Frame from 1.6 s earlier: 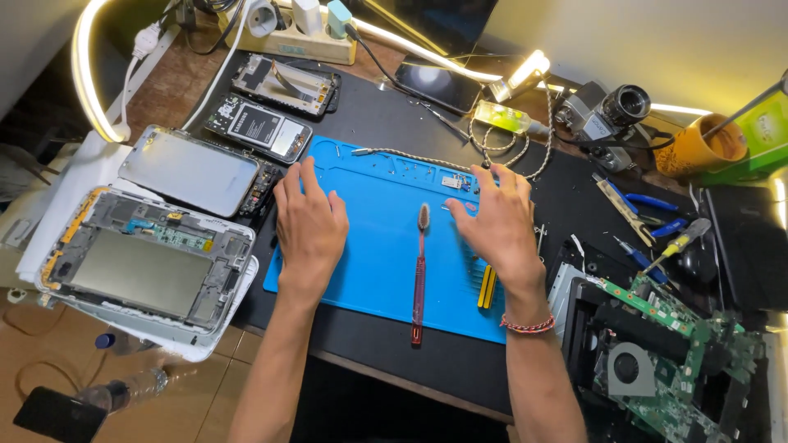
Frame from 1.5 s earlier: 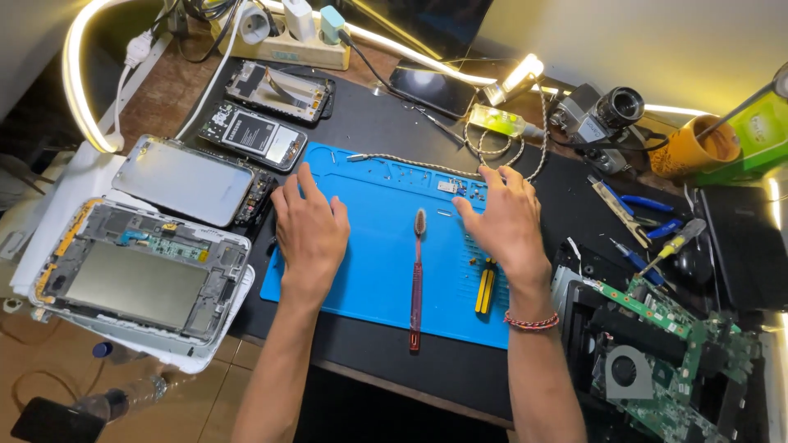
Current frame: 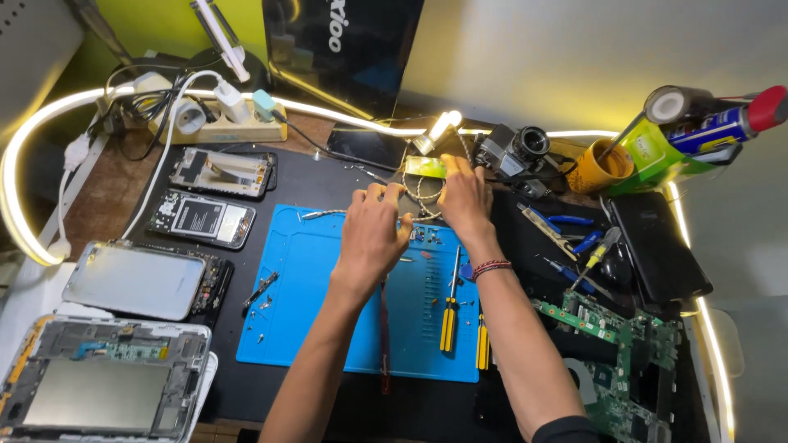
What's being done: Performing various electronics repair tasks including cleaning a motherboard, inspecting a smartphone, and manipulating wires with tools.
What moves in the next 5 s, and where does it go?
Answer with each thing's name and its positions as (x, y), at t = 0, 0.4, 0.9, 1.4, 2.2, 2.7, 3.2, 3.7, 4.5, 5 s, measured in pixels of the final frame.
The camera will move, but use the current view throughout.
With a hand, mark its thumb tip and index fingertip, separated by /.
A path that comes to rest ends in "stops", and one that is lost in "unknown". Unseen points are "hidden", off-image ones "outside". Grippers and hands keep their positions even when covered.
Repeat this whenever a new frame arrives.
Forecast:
small clear spray bottle: (427, 166) (443, 174) (519, 191) stops
silver and black film camera: (515, 154) (515, 154) (515, 154) (520, 153) (515, 159) (521, 157) (530, 142) (525, 147) stops
left hand: (406, 219)/(401, 194) (431, 199)/(432, 161) (509, 212)/(510, 191) (484, 171)/(499, 133) (483, 175)/(498, 133) (492, 161)/(494, 140) (516, 131)/(501, 128) (460, 134)/(467, 111) (346, 188)/(349, 174) (340, 196)/(339, 179)
right hand: (448, 186)/(443, 159) (455, 172)/(452, 161) (528, 188)/(527, 179) (540, 199)/(556, 154) (530, 196)/(547, 160) (541, 177)/(549, 158) (566, 155)/(560, 150) (559, 144)/(546, 124) (384, 174)/(388, 138) (396, 164)/(391, 162)

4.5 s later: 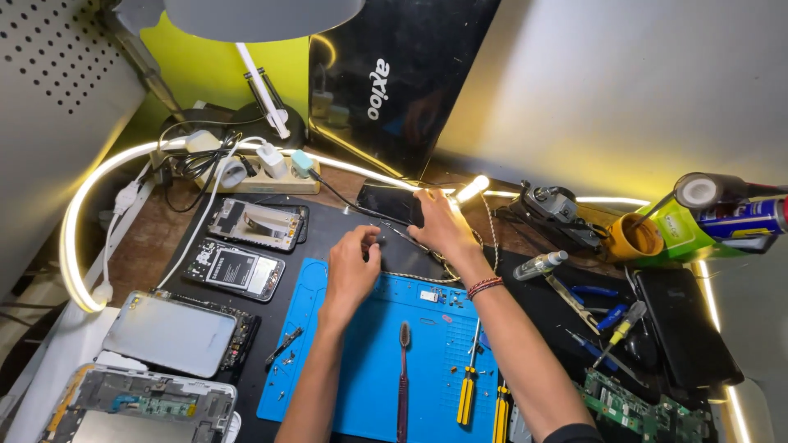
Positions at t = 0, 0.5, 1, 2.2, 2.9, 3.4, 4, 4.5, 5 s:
silver smartphone: (392, 204) (397, 210) (465, 265) (581, 339) (747, 355) (738, 350) (724, 345) (691, 309) (687, 316)
black-edged glass screen protector: hidden hidden hidden hidden hidden hidden hidden (653, 295) (722, 371)
left hand: (374, 247)/(378, 232) (369, 256)/(369, 239) (437, 275)/(432, 249) (591, 360)/(565, 312) (660, 348)/(671, 323) (678, 343)/(685, 302) (656, 334)/(662, 278) (634, 288)/(612, 254) (682, 343)/(674, 304)
right hand: (411, 231)/(417, 195) (424, 225)/(419, 221) (493, 303)/(493, 305) (598, 408)/(610, 319) (737, 383)/outside (732, 379)/(783, 353) (718, 375)/(765, 349) (687, 334)/(730, 312) (748, 404)/(731, 386)

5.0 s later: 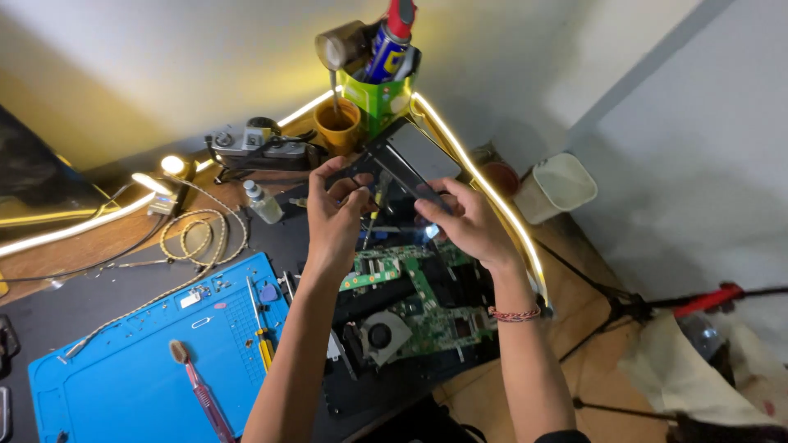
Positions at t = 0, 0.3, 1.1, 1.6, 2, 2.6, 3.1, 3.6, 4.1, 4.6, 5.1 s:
black-edged glass screen protector: (400, 191) (445, 248) (674, 396) outside outside hidden hidden hidden hidden hidden hidden
laptop chassis with green motherboard: (412, 302) (412, 302) (412, 302) (412, 302) (412, 302) (412, 302) (412, 302) (412, 302) (412, 302) (447, 310) (448, 306)
left hand: (360, 190)/(344, 162) (407, 249)/(394, 217) (630, 390)/(628, 355) outside/(689, 416) outside outside outside (503, 403)/(500, 378) (395, 365)/(388, 342) (398, 319)/(362, 301) (417, 311)/(372, 298)
right hand: (415, 204)/(419, 196) (472, 286)/(471, 278) (702, 431)/(704, 416) outside outside outside outside (544, 349)/(535, 343) (445, 333)/(442, 324) (493, 281)/(505, 268) (505, 279)/(521, 268)

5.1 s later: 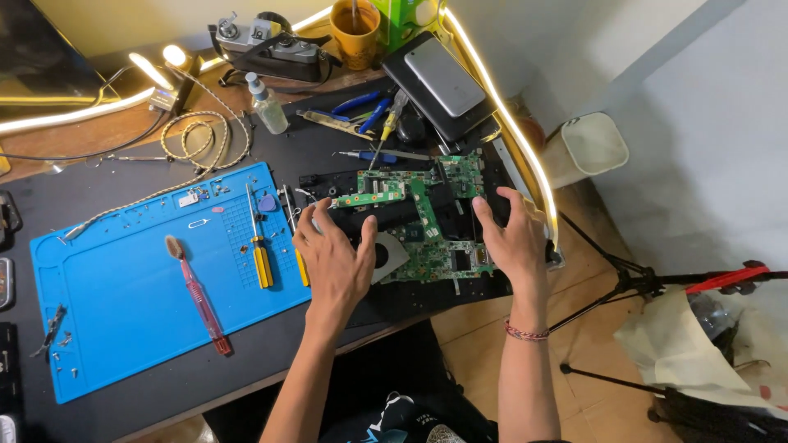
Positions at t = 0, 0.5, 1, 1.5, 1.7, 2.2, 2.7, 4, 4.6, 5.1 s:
laptop chassis with green motherboard: (416, 228) (421, 228) (422, 229) (424, 229) (428, 230) (431, 233) (432, 219) stops
pair of yellow-handled screwdrivers: (280, 252) (280, 252) (280, 252) (280, 252) (280, 252) (280, 252) (280, 252) (145, 250) outside outside
left hand: (374, 219)/(329, 203) (372, 204)/(324, 192) (379, 197)/(332, 190) (377, 197)/(330, 197) (379, 207)/(333, 204) (348, 218)/(317, 205) (256, 196)/(265, 173) (204, 232)/(185, 219) (79, 226)/(79, 224) (18, 229)/(16, 219)
right hand: (477, 197)/(501, 194) (483, 192)/(505, 191) (491, 187)/(509, 185) (495, 182)/(512, 181) (492, 182)/(510, 179) (433, 189)/(452, 165) (295, 218)/(300, 207) (204, 217)/(212, 217) (91, 221)/(81, 208) (88, 179)/(86, 179)

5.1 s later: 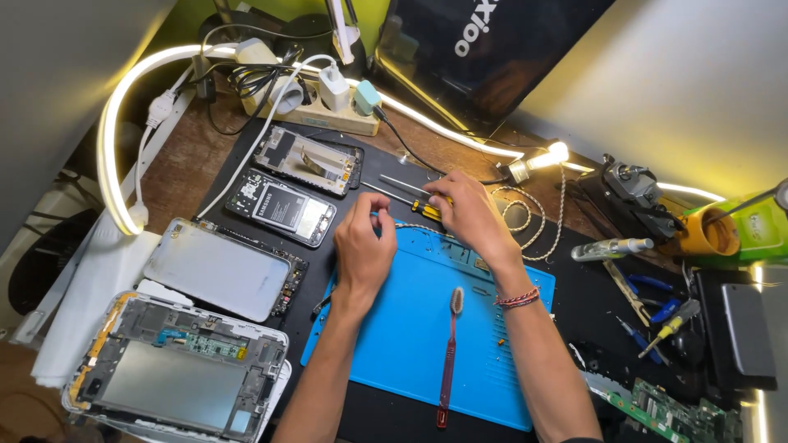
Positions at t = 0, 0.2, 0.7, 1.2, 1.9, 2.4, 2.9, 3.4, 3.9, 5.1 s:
pair of yellow-handled screwdrivers: (425, 206) (420, 198) (441, 215) stops
red toothbrush: (449, 357) (449, 357) (452, 353) (469, 204) (407, 195) (422, 188) (428, 192) stops
thin metal tweezers: (467, 201) (467, 201) (467, 201) hidden hidden hidden (464, 192) (469, 194) (465, 185) (462, 187)
left hand: (379, 213)/(386, 206) (371, 215)/(378, 209) (387, 223)/(393, 219) (388, 226)/(395, 225) (365, 213)/(375, 211) (366, 212)/(375, 210) (369, 214)/(378, 212) (370, 215)/(380, 213) (405, 237)/(410, 230) (394, 214)/(400, 209)
right hand: (431, 198)/(423, 191) (417, 198)/(410, 185) (438, 342)/(475, 348) (470, 215)/(472, 215) (399, 201)/(400, 186) (416, 187)/(409, 182) (483, 199)/(474, 193) (474, 204)/(479, 206) (467, 197)/(468, 197) (447, 194)/(454, 197)

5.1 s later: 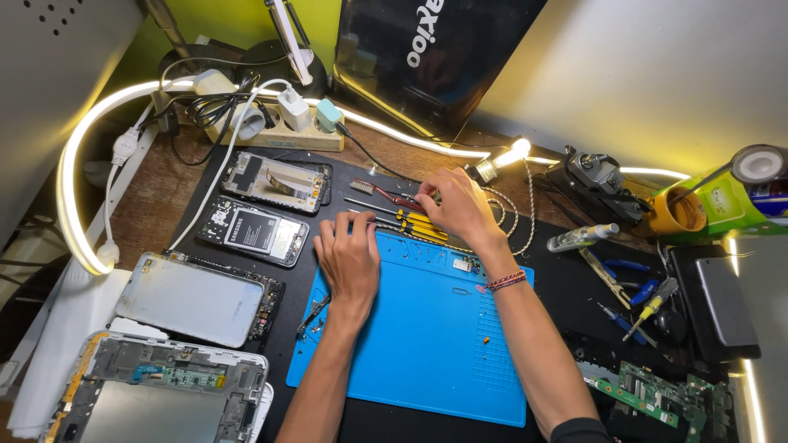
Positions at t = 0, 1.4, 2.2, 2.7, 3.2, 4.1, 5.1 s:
thin metal tweezers: (428, 192) (360, 171) (367, 174) (376, 194) stops
left hand: (366, 226)/(372, 220) (328, 221)/(339, 216) (299, 219)/(313, 212) (292, 219)/(304, 212) (291, 220)/(303, 212) (305, 219)/(320, 214) (307, 219)/(320, 215)
right hand: (417, 200)/(425, 202) (379, 171)/(382, 166) (377, 181)/(386, 177) (343, 249)/(349, 238) (338, 265)/(342, 261) (410, 196)/(404, 196) (391, 232)/(392, 230)

